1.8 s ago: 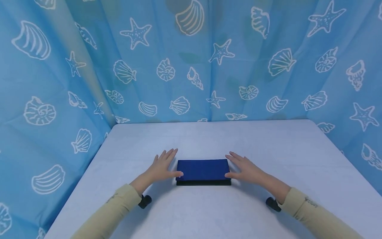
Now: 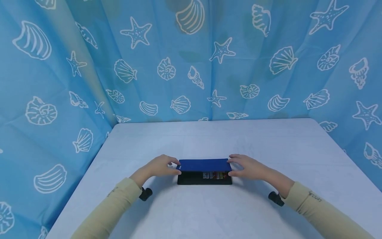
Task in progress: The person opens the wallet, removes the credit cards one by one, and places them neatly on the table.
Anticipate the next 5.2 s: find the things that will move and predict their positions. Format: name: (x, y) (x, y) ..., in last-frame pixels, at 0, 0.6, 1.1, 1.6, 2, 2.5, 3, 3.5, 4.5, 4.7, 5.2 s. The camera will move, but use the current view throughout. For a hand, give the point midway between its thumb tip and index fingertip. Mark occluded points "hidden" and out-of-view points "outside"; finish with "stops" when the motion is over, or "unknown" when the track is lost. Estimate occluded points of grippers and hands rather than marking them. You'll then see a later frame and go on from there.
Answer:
blue wallet with black interior: (205, 171) (204, 168) (204, 164) stops
left hand: (184, 167) (184, 155) (184, 145) (185, 140) (187, 148) (188, 151) (188, 153) (188, 158) (186, 162) unknown
right hand: (229, 166) (229, 155) (228, 144) (229, 140) (225, 143) (224, 148) (224, 149) (224, 150) (227, 156) (227, 161) (226, 166)

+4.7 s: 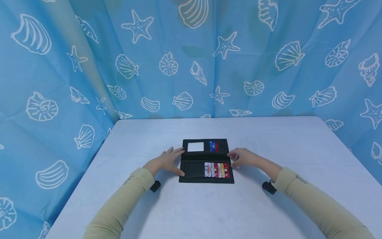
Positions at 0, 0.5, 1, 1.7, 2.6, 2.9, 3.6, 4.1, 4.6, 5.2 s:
right hand: (230, 159) (228, 164) (228, 162) (230, 158) (230, 159) (231, 160) (231, 161) (232, 162) (228, 167) (226, 168)

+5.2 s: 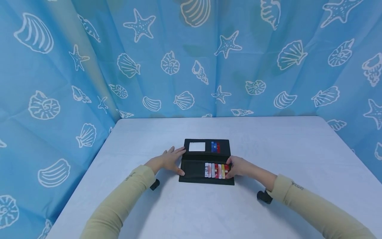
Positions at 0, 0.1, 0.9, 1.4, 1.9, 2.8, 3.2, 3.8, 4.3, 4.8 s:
red VIP card: (227, 171) (227, 171) (228, 172) (228, 172) (228, 172) (236, 172) (239, 172) (241, 172) (250, 163) (248, 146)
right hand: (228, 168) (228, 168) (228, 167) (228, 167) (229, 166) (242, 165) (246, 165) (250, 165) (258, 158) (256, 140)

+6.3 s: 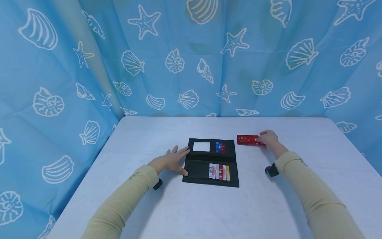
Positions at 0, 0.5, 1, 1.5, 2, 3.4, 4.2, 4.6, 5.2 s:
right hand: (259, 136) (257, 139) (256, 138) (256, 138) (257, 140) (231, 165) (230, 167) (230, 167) (229, 164)

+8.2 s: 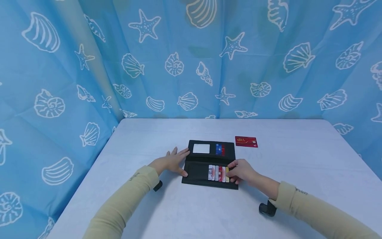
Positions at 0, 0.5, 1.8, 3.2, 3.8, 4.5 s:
gold card: (227, 175) (227, 175) (237, 175) (261, 170) (267, 158) (269, 147)
right hand: (229, 168) (228, 169) (245, 170) (270, 165) (276, 153) (279, 143)

